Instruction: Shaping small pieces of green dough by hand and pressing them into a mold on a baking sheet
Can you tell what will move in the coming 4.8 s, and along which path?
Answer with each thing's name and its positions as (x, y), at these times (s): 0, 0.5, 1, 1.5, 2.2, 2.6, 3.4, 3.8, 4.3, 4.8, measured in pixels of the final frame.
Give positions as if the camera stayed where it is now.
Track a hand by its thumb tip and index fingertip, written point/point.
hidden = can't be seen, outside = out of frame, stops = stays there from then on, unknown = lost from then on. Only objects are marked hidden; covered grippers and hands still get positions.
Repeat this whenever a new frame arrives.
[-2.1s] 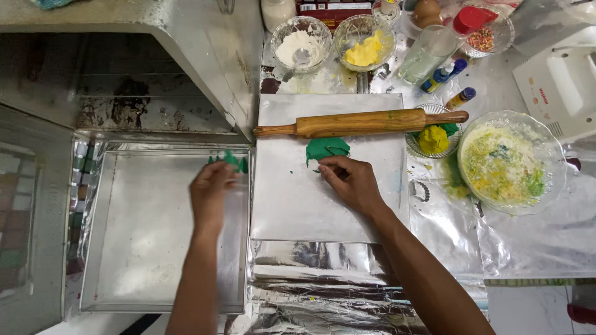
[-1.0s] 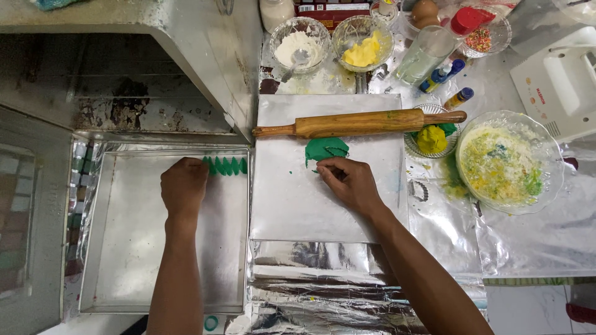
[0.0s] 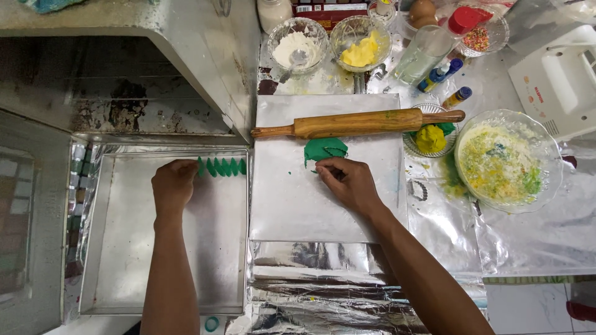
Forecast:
left hand: (195, 165)/(198, 165) (193, 165)/(200, 164) (194, 165)/(199, 165) (194, 169)/(200, 165) (199, 172)/(200, 163) (206, 177)/(199, 160) (224, 186)/(207, 165) (220, 187)/(215, 176) (229, 178)/(212, 159) (233, 185)/(221, 172)

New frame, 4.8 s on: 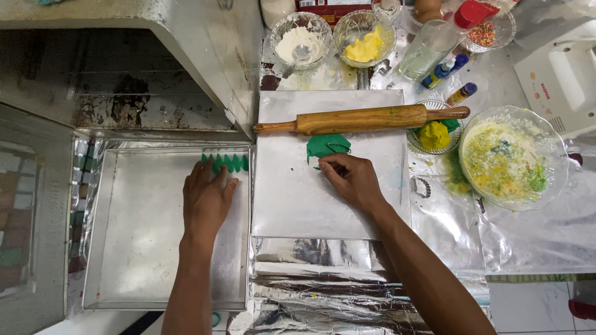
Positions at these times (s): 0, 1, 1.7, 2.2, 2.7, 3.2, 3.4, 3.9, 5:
left hand: (235, 182)/(223, 169) (244, 182)/(218, 160) (245, 184)/(227, 162) (241, 190)/(232, 173) (237, 193)/(231, 180) (241, 192)/(240, 179) (238, 190)/(236, 177) (237, 195)/(236, 169) (249, 189)/(247, 185)
right hand: (323, 167)/(322, 161) (323, 166)/(322, 160) (323, 166)/(322, 160) (323, 166)/(322, 160) (323, 166)/(322, 160) (323, 166)/(322, 161) (322, 165)/(322, 161) (322, 165)/(322, 161) (345, 149)/(346, 147)

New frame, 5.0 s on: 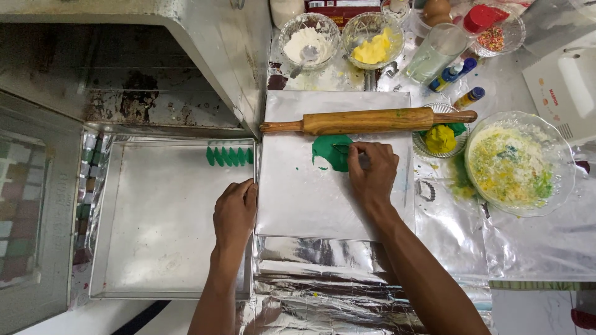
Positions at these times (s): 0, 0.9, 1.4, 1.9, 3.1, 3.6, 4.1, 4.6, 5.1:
small metal leaf cutter: (343, 148) (345, 145) (340, 144) (331, 146) (325, 150) stops
left hand: (254, 186)/(252, 182) (313, 175)/(308, 156) (316, 166)/(311, 164) (318, 167)/(315, 156) (311, 162)/(311, 145) (311, 161)/(311, 143) (311, 161)/(310, 142) (309, 159)/(310, 142) (304, 162)/(313, 144)
right hand: (351, 149)/(352, 147) (344, 155)/(348, 143) (341, 156)/(345, 143) (336, 159)/(339, 144) (338, 160)/(334, 147) (331, 160)/(333, 149) stops

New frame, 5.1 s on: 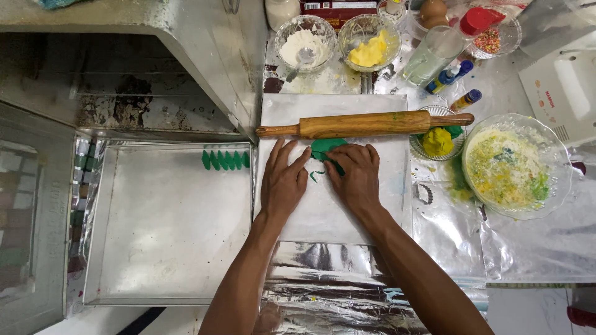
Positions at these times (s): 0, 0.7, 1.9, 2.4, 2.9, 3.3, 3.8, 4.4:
small metal leaf cutter: (319, 155) (319, 156) (322, 156) (321, 157) (339, 149) stops
left hand: (300, 168)/(309, 150) (301, 168)/(310, 151) (313, 172)/(317, 150) (313, 172)/(307, 144) (310, 168)/(300, 149) (309, 164)/(303, 150) (308, 157)/(307, 150) (308, 154)/(307, 153)
right hand: (326, 164)/(328, 155) (326, 164)/(330, 158) (325, 164)/(326, 154) (325, 165)/(327, 154) (339, 156)/(345, 147) stops

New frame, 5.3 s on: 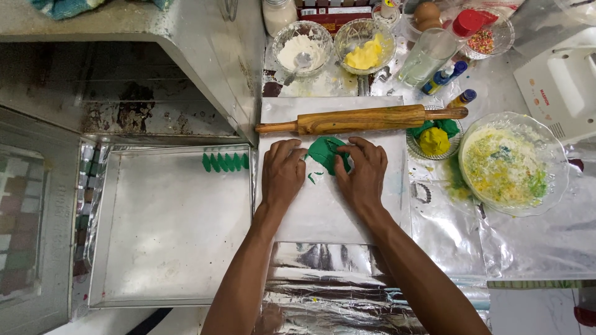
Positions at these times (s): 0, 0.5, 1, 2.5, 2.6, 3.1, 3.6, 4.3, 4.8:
green dough leaf: hidden hidden hidden hidden hidden hidden (316, 158) (307, 160) (303, 150)
left hand: (298, 159)/(304, 151) (310, 162)/(307, 157) (313, 160)/(305, 154) (314, 163)/(318, 153) (314, 163)/(317, 154) (315, 162)/(315, 158) (316, 162)/(314, 151) (303, 151)/(307, 150) (303, 153)/(305, 142)
right hand: (337, 160)/(341, 151) (337, 160)/(341, 151) (337, 160)/(340, 152) (337, 161)/(340, 152) (337, 162)/(340, 152) (337, 162)/(339, 152) (323, 169)/(326, 153) (326, 166)/(328, 156) (328, 165)/(330, 155)

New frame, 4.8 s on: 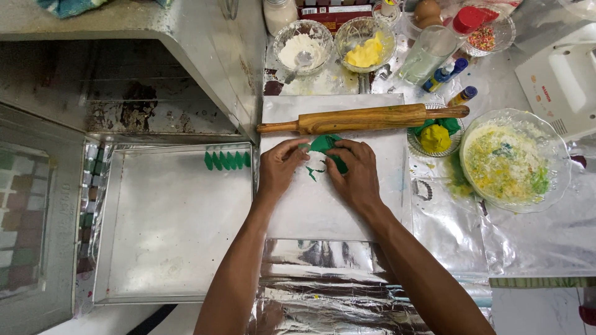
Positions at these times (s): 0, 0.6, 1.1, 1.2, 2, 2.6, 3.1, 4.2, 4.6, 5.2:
green dough leaf: (304, 147) (302, 143) (299, 139) (298, 139) (215, 147) (209, 179) (204, 171) (202, 161) stops
left hand: (304, 150)/(306, 139) (302, 149)/(294, 129) (305, 149)/(291, 134) (304, 147)/(296, 138) (217, 152)/(218, 147) (204, 178)/(207, 180) (198, 169)/(201, 167) (193, 162)/(198, 157) (194, 161)/(197, 159) (197, 165)/(197, 157)

